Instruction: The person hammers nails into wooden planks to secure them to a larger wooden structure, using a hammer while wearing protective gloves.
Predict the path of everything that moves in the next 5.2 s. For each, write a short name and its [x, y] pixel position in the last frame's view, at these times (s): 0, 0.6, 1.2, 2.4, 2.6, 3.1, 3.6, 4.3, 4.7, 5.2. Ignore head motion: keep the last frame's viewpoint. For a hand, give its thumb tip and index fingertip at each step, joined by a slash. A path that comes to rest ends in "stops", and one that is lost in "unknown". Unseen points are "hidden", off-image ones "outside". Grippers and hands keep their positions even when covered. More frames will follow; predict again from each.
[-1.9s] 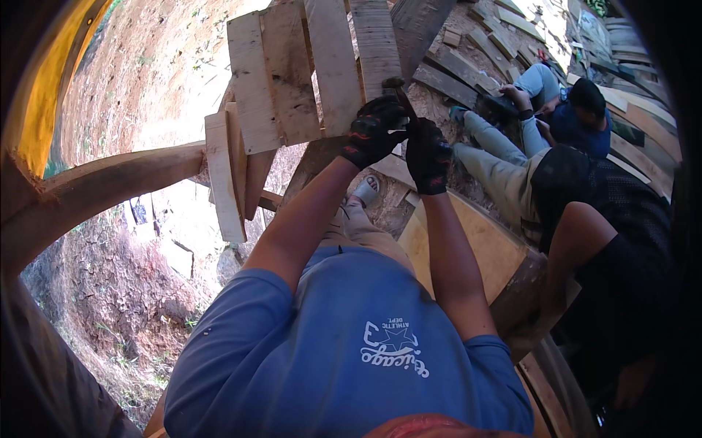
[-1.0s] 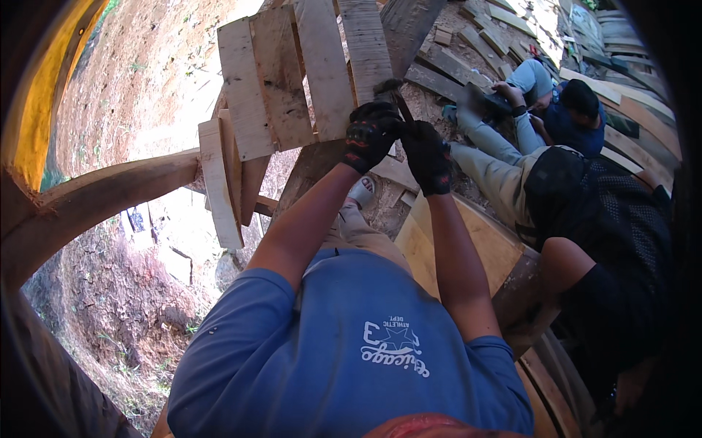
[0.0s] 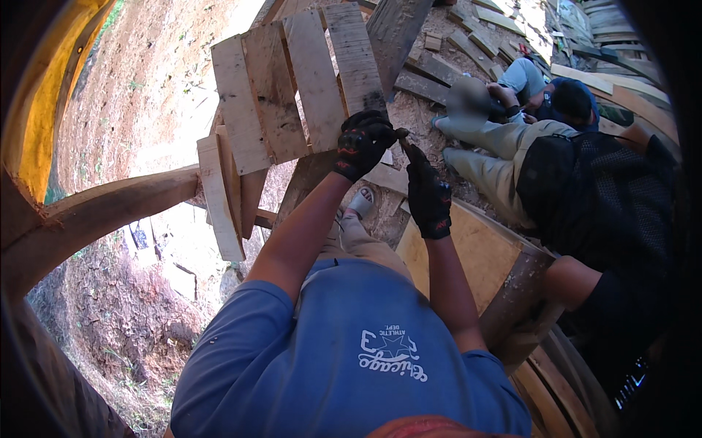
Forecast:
hammer with wooden handle: [408, 150] [404, 151] [405, 149] [405, 150] [427, 150] [450, 174] [440, 220] [438, 227] stops
left hand: [397, 136]/[393, 136] [395, 138]/[395, 135] [396, 138]/[396, 134] [391, 137]/[393, 136] [391, 138]/[393, 134] [378, 125]/[382, 120] [362, 142]/[363, 133] [370, 125]/[370, 117] stops
right hand: [411, 169]/[412, 149] [413, 170]/[414, 148] [411, 172]/[410, 149] [415, 170]/[414, 148] [425, 166]/[429, 142] [447, 191]/[454, 172] [437, 233]/[440, 220] [434, 240]/[441, 226] stops

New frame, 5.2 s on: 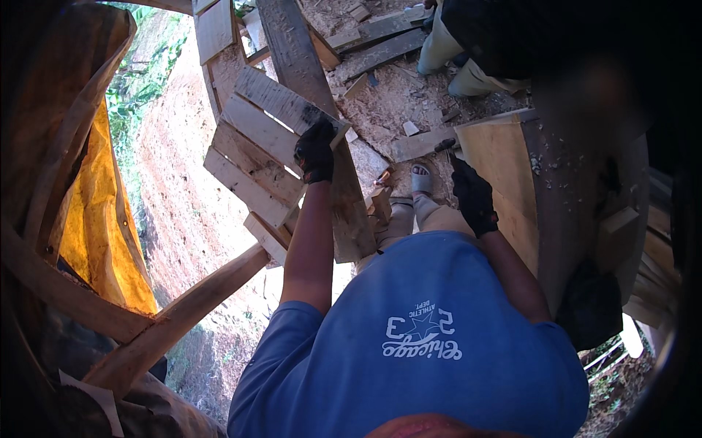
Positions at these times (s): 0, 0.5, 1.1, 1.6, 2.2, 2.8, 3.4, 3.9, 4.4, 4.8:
hammer with wooden handle: [453, 161] [455, 162] [395, 139] [356, 126] [353, 122] [350, 119] [403, 130] [357, 130] [350, 123] [362, 131]
left hand: [329, 128]/[324, 120] [332, 128]/[328, 121] [348, 122]/[345, 119] [353, 118]/[352, 117] [352, 116]/[351, 116] [353, 120]/[349, 115] [354, 127]/[345, 114] [358, 121]/[354, 114] stops
right hand: [457, 176]/[454, 159] [457, 177]/[455, 161] [405, 155]/[398, 138] [369, 136]/[357, 120] [366, 138]/[352, 119] [365, 137]/[348, 115] [413, 148]/[404, 126] [377, 141]/[360, 121] [362, 140]/[344, 123] [380, 145]/[364, 128]

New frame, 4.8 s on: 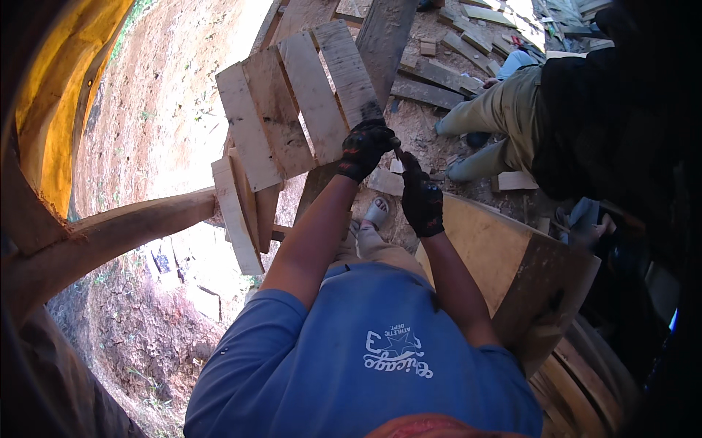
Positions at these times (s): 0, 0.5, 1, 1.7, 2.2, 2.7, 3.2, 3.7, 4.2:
hammer with wooden handle: [401, 158] [425, 173] [409, 164] [420, 165] [384, 140] [382, 138] [383, 137] [389, 139] [390, 139]
left hand: [391, 140]/[390, 132] [362, 98]/[347, 76] [369, 103]/[352, 77] [386, 153]/[392, 126] [379, 151]/[389, 127] [384, 150]/[390, 130] [383, 150]/[387, 131] [385, 149]/[391, 130] [387, 149]/[391, 125]
right hand: [408, 179]/[406, 157] [426, 193]/[430, 169] [413, 184]/[413, 160] [408, 178]/[416, 166] [375, 149]/[374, 137] [369, 154]/[370, 135] [380, 136]/[370, 139] [374, 152]/[377, 135] [374, 156]/[380, 133]

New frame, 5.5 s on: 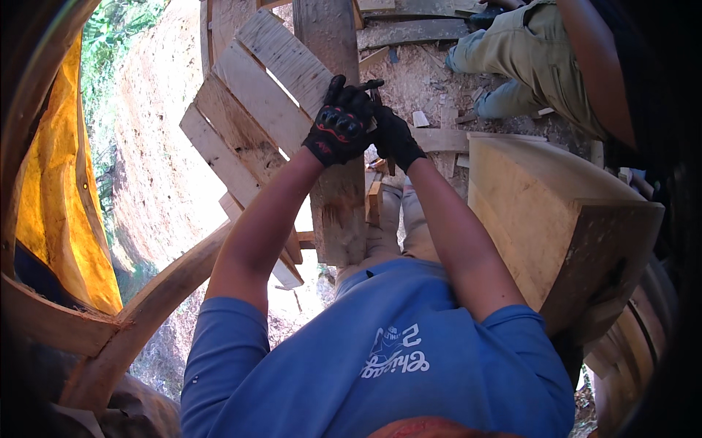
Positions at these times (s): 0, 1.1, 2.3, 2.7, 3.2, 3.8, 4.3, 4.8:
hammer with wooden handle: [378, 107] [379, 108] [387, 101] [413, 148] [408, 152] [404, 152] [415, 153] [404, 150]
left hand: [379, 127]/[376, 109] [378, 127]/[373, 97] [369, 130]/[368, 90] [377, 123]/[368, 86] [389, 130]/[369, 91] [386, 130]/[389, 109] [383, 128]/[393, 107] [382, 127]/[395, 109]
right hand: [366, 109]/[365, 119] [373, 123]/[367, 115] [386, 106]/[386, 94] [418, 173]/[416, 150] [412, 175]/[414, 154] [411, 173]/[409, 152] [410, 174]/[412, 151] [409, 172]/[404, 144]

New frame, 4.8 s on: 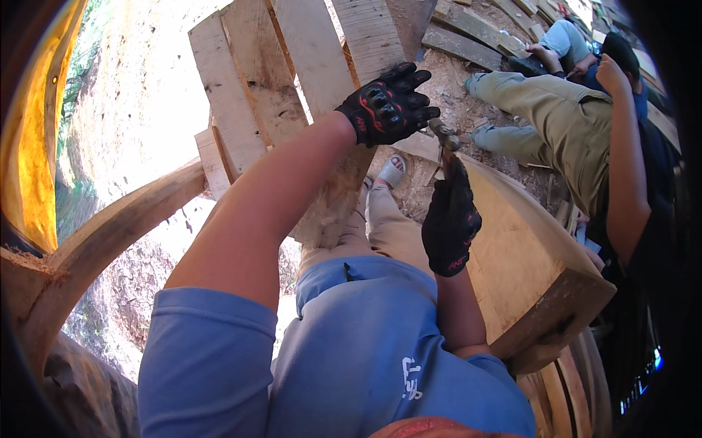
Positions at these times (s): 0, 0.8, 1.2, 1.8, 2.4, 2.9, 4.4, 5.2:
hammer with wooden handle: [448, 160] [431, 154] [455, 166] [454, 172] [444, 180] [439, 169] [471, 183] [464, 168]
left hand: [417, 123]/[437, 112] [416, 120]/[435, 110] [418, 124]/[436, 113] [419, 128]/[436, 101] [410, 120]/[416, 84] [403, 126]/[427, 80] [408, 112]/[418, 88] [404, 123]/[413, 88]
right hand: [441, 181]/[454, 155] [437, 178]/[445, 154] [446, 183]/[460, 158] [444, 189]/[458, 170] [443, 205]/[448, 189] [431, 202]/[439, 187] [452, 200]/[459, 194] [451, 193]/[451, 191]

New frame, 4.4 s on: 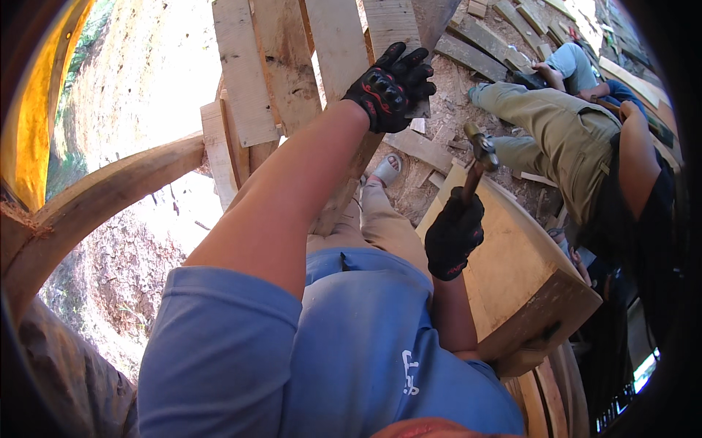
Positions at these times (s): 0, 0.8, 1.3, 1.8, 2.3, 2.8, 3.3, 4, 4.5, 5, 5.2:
hammer with wooden handle: [473, 181] [465, 168] [441, 83] [436, 83] [449, 146] [428, 94] [424, 92] [458, 113] [431, 92] [425, 92] [426, 89]
left hand: [416, 109]/[429, 88] [411, 119]/[424, 87] [405, 115]/[426, 85] [404, 111]/[425, 86] [411, 116]/[431, 86] [411, 115]/[425, 86] [414, 117]/[430, 87] [402, 102]/[428, 64] [423, 106]/[429, 65] stops
right hand: [453, 195]/[460, 190] [450, 191]/[451, 189] [426, 102]/[422, 96] [421, 97]/[414, 97] [442, 179]/[444, 172] [412, 111]/[417, 108] [412, 113]/[415, 108] [451, 141]/[450, 137] [416, 115]/[429, 108] [416, 114]/[422, 113] [419, 112]/[425, 116]

